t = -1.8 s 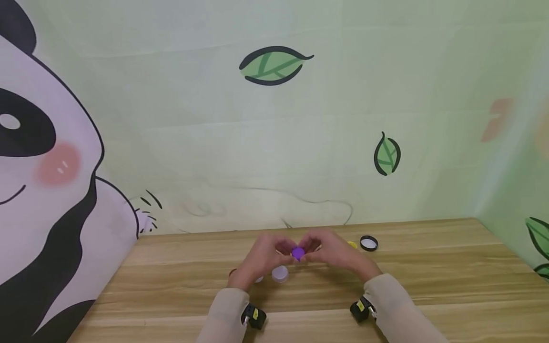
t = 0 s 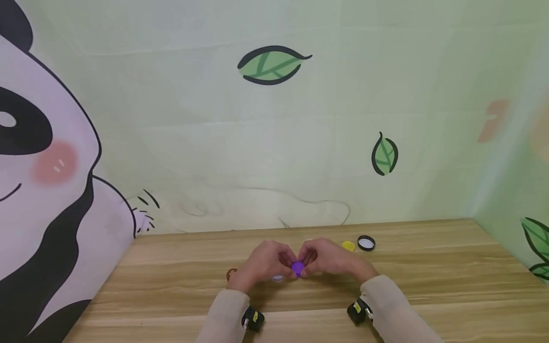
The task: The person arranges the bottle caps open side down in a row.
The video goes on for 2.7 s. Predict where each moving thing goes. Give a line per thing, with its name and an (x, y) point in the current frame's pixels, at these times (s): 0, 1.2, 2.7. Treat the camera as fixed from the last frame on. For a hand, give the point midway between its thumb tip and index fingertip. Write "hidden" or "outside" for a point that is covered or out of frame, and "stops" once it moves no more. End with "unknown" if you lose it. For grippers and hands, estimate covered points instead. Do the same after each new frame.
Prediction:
left hand: (291, 263) (292, 264) (302, 233)
right hand: (296, 261) (297, 261) (306, 231)

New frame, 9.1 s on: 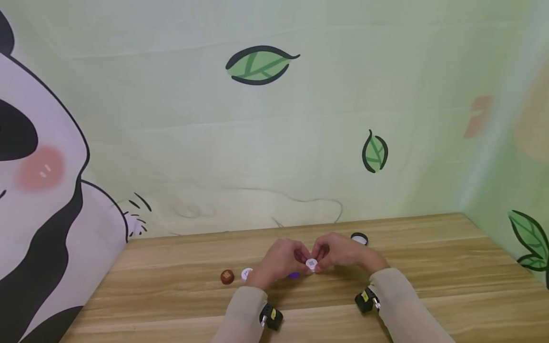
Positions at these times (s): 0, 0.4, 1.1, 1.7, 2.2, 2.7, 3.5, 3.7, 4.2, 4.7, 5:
left hand: (305, 259) (305, 260) (305, 260) (307, 254) (309, 241) (315, 236) stops
right hand: (309, 256) (309, 257) (310, 257) (310, 250) (317, 237) (322, 233) (322, 234) (321, 237) (320, 238) (319, 234) (318, 233)

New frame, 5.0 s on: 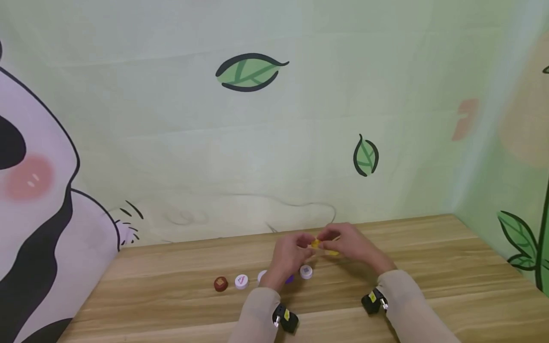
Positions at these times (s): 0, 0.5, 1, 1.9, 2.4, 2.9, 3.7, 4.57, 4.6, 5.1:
orange bottle cap: (316, 244) (318, 245) (318, 245) (320, 248) (320, 252) (321, 258) (322, 263) stops
left hand: (309, 240) (310, 242) (310, 240) (313, 244) (313, 247) (313, 253) (314, 258) stops
right hand: (312, 237) (314, 241) (315, 239) (315, 242) (316, 247) (316, 252) (317, 257) stops

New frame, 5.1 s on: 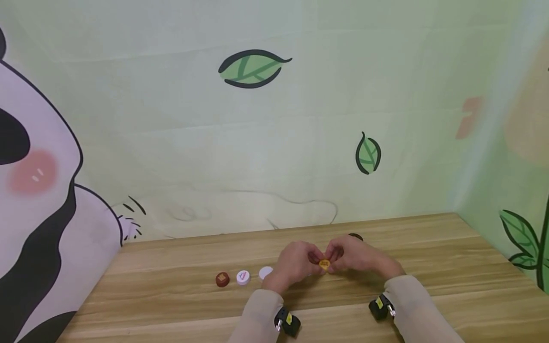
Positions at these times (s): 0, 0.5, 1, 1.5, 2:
left hand: (316, 259) (316, 260) (318, 259) (320, 248) (320, 239)
right hand: (320, 258) (320, 259) (321, 257) (324, 240) (326, 233)

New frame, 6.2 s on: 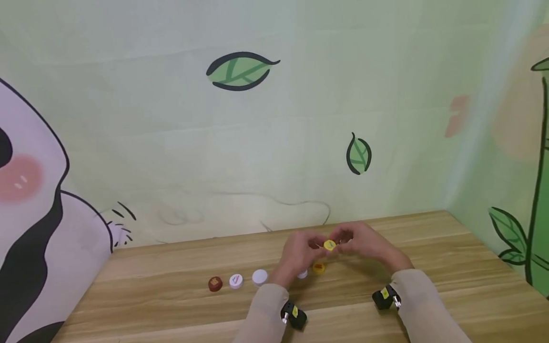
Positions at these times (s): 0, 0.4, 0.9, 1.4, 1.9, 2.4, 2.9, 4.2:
yellow bottle cap: (329, 245) (332, 250) (334, 258) (334, 261) (335, 264) stops
left hand: (322, 241) (324, 247) (326, 254) (325, 257) (327, 259) (327, 258) (325, 241) (335, 235)
right hand: (323, 240) (327, 245) (329, 253) (329, 256) (331, 258) (332, 257) (337, 239) (340, 236)

